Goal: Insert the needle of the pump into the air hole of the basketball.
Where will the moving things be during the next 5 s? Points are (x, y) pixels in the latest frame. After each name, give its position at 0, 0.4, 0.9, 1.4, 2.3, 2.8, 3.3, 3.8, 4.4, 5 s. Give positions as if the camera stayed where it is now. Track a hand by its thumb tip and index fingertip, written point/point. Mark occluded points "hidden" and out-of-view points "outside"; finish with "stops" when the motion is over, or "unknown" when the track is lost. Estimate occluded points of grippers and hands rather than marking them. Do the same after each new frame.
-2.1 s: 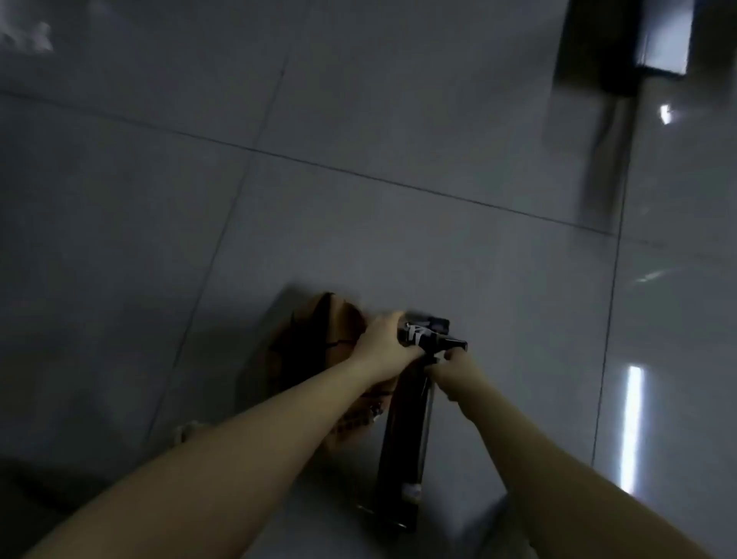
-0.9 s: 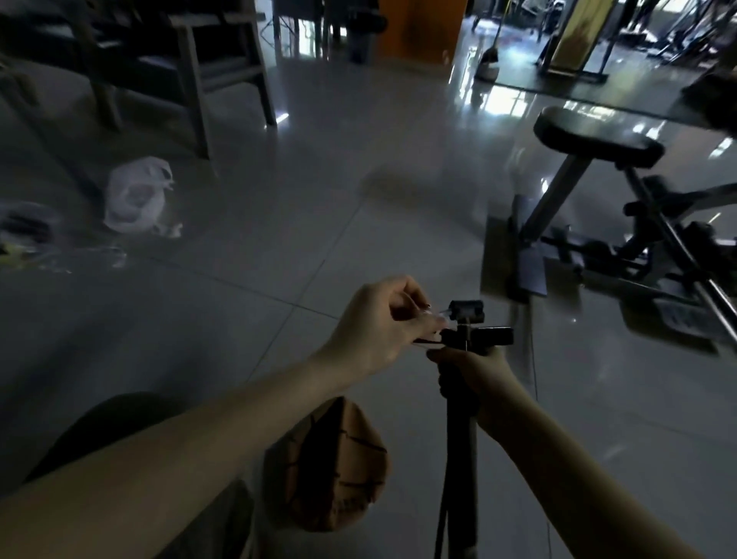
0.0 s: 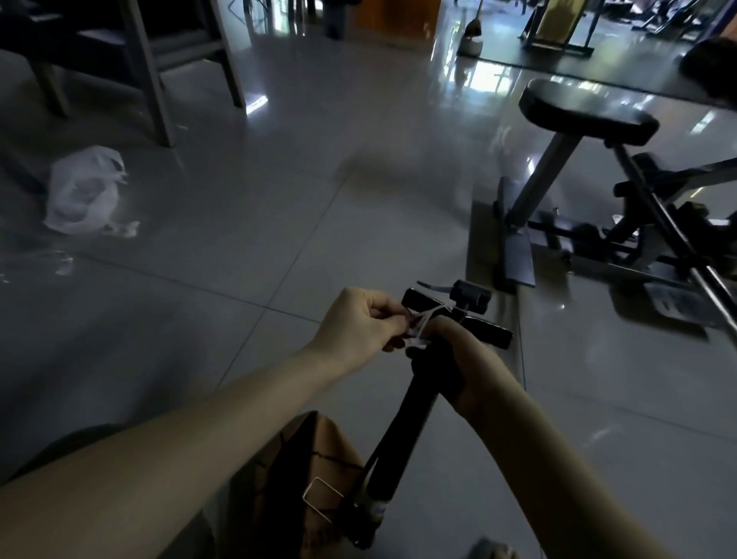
black hand air pump: (416, 409) (443, 417) (460, 423) (463, 434) (450, 450) (463, 436) (440, 450) (420, 471) (421, 458) (430, 452)
small metal inflation needle: hidden hidden hidden (435, 347) (415, 344) (400, 333) hidden hidden hidden hidden
left hand: (403, 320)/(409, 321) (413, 336)/(416, 343) (431, 338)/(430, 356) (430, 323)/(418, 353) (412, 316)/(391, 344) (391, 303)/(385, 328) (431, 376)/(414, 384) (425, 399)/(408, 404) (440, 415)/(426, 419) (368, 366)/(365, 387)
right hand: (420, 329)/(407, 330) (425, 334)/(422, 334) (447, 349)/(446, 348) (446, 352)/(444, 352) (430, 355)/(429, 359) (424, 359)/(429, 363) (396, 384)/(396, 384) (416, 406)/(408, 401) (437, 420)/(447, 431) (467, 460)/(461, 450)

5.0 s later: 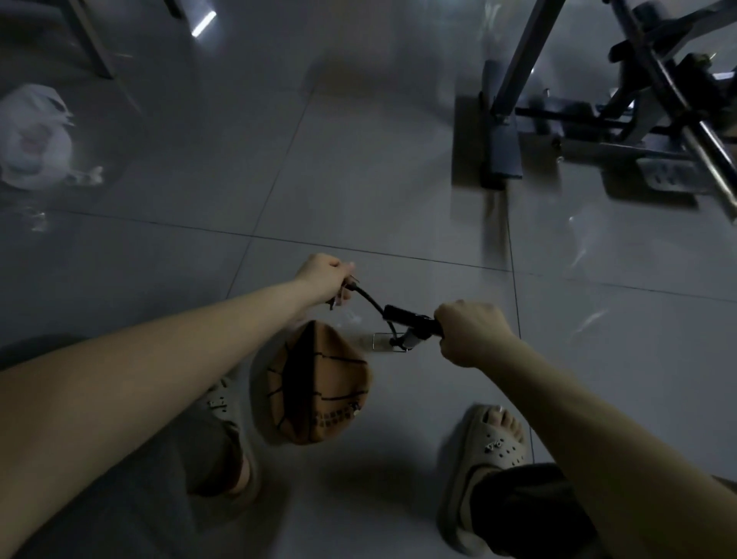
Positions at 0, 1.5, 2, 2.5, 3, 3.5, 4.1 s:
black hand air pump: (415, 330) (404, 262) (361, 230) (397, 271) (439, 332) (428, 323) (411, 372)
small metal inflation needle: hidden (413, 190) (347, 96) (400, 194) (460, 294) (416, 304) (380, 312)
left hand: (350, 264)/(349, 283) (411, 172)/(400, 195) (354, 71)/(338, 110) (396, 176)/(387, 198) (452, 279)/(452, 298) (401, 270)/(400, 282) (375, 304)/(376, 313)
right hand: (448, 331)/(443, 325) (418, 293)/(416, 275) (417, 340)/(401, 314) (460, 330)/(461, 338) (459, 306)/(456, 322) (430, 301)/(432, 303) (417, 317)/(418, 319)

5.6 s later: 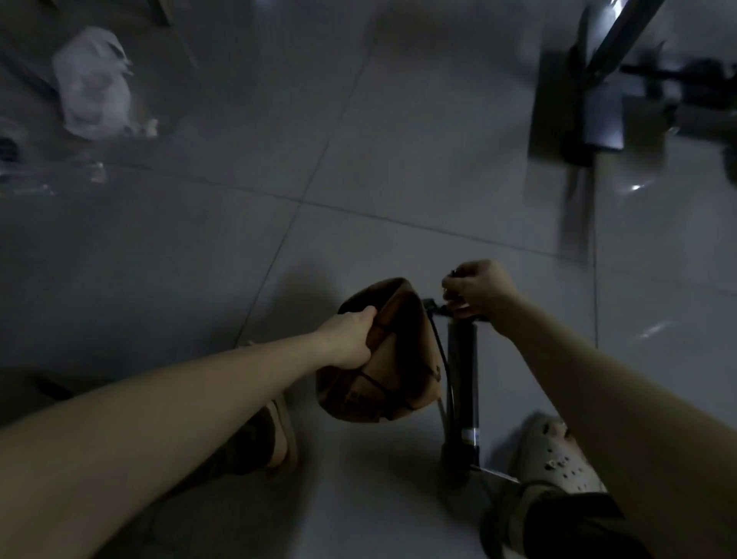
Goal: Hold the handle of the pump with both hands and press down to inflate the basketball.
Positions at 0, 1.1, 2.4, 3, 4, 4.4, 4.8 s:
deflated orange basketball: (383, 352) (431, 224) (467, 172) (465, 226) (441, 266) (452, 269) (448, 214)
small metal inflation needle: (453, 274) (538, 199) hidden (620, 130) (558, 178) (562, 173) (559, 189)
left hand: (364, 348)/(372, 332) (382, 168)/(372, 139) (352, 123)/(375, 139) (376, 195)/(384, 215) (451, 180)/(439, 212) (450, 195)/(429, 221) (431, 199)/(430, 217)
right hand: (444, 281)/(446, 289) (518, 214)/(498, 222) (619, 155)/(574, 175) (609, 143)/(567, 165) (541, 187)/(523, 202) (546, 181)/(524, 196) (549, 208)/(515, 234)

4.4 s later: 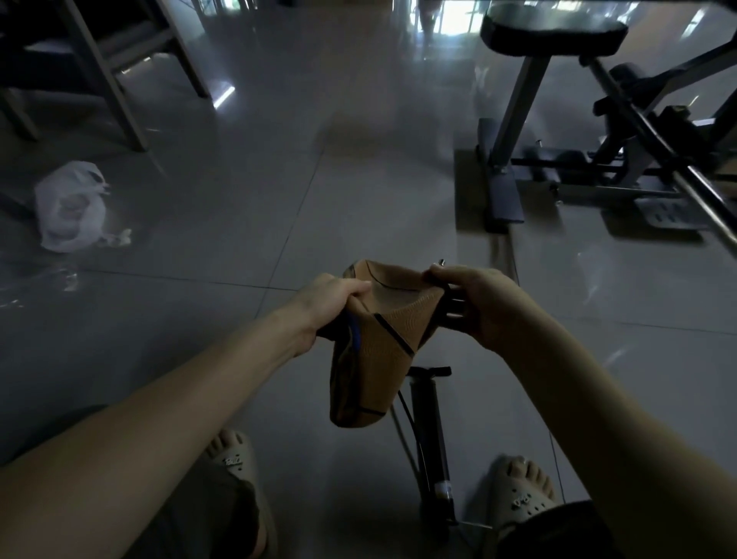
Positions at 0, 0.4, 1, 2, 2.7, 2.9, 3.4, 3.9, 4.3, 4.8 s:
deflated orange basketball: (380, 338) (373, 298) (387, 305) (383, 308) (377, 302) (375, 297) (389, 295) (393, 306) (394, 304) (398, 295)
small metal inflation needle: (441, 264) (435, 277) (478, 266) (419, 291) (488, 265) (492, 259) (490, 268) (477, 281) (476, 280) (481, 277)
left hand: (372, 284)/(357, 305) (362, 287)/(364, 299) (330, 281)/(340, 297) (345, 302)/(340, 288) (326, 270)/(329, 244) (322, 266)/(324, 237) (331, 284)/(344, 261) (369, 343)/(364, 278) (384, 348)/(374, 306) (376, 319)/(374, 306)
right hand: (431, 271)/(422, 280) (430, 290)/(416, 309) (468, 273)/(456, 280) (414, 296)/(408, 306) (480, 271)/(470, 274) (483, 268)/(474, 276) (483, 277)/(472, 281) (472, 289)/(461, 291) (471, 287)/(458, 287) (476, 282)/(464, 286)

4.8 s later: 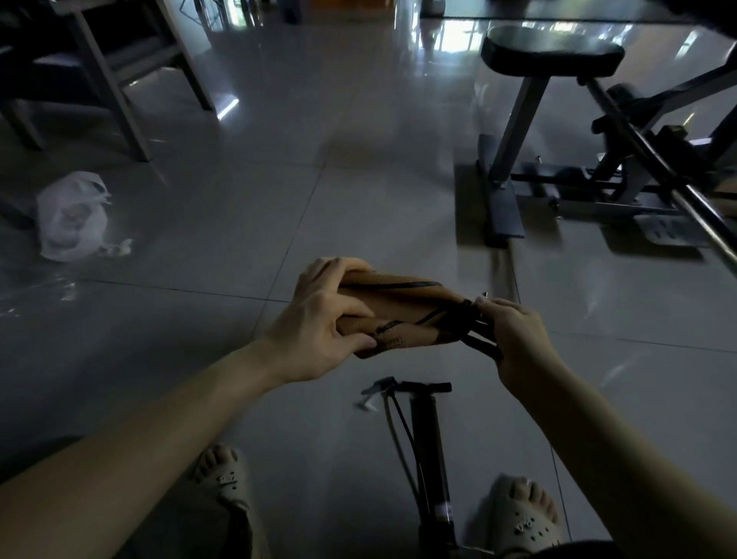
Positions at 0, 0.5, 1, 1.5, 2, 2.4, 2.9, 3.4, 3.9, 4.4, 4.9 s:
deflated orange basketball: (400, 313) (385, 378) (394, 387) (410, 372) (385, 362) (385, 360) (374, 362) (369, 352) (362, 362) (364, 360) (383, 338)
small metal inflation needle: (484, 295) (435, 289) (433, 307) (447, 303) (422, 276) (430, 287) (432, 319) (409, 315) hidden hidden hidden
left hand: (378, 339)/(375, 325) (390, 330)/(387, 327) (400, 336)/(386, 326) (408, 339)/(394, 325) (393, 325)/(392, 308) (385, 318)/(380, 303) (387, 326)/(374, 309) (377, 325)/(367, 308) (373, 323)/(363, 313) (380, 326)/(365, 310) (378, 312)/(376, 303)
right hand: (478, 301)/(467, 305) (429, 295)/(431, 315) (433, 307)/(434, 334) (448, 301)/(448, 331) (418, 284)/(411, 296) (410, 301)/(398, 302) (420, 307)/(399, 307) (408, 304)/(401, 306) (408, 316)/(384, 310) (402, 305)/(386, 302) (401, 295)/(393, 294)

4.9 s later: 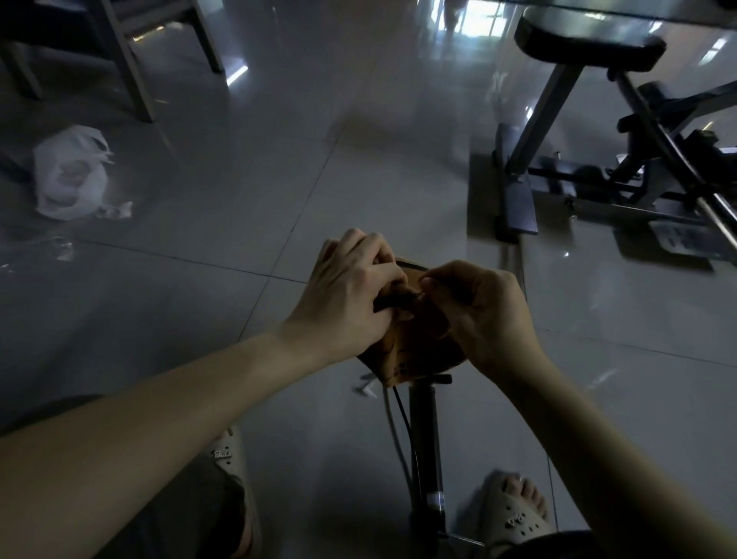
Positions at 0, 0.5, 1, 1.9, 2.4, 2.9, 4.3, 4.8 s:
deflated orange basketball: (403, 326) (407, 347) (401, 347) (398, 349) (384, 372) (379, 388) (345, 435) (369, 440)
left hand: (400, 298)/(397, 288) (410, 305)/(401, 298) (412, 302)/(404, 296) (416, 321)/(393, 306) (400, 338)/(383, 332) (390, 341)/(375, 339) (372, 400)/(364, 373) (388, 399)/(374, 373)
right hand: (428, 283)/(418, 281) (427, 279)/(418, 280) (428, 280)/(419, 281) (414, 294)/(425, 309) (393, 329)/(409, 329) (401, 319)/(416, 340) (376, 395)/(368, 377) (388, 381)/(397, 397)

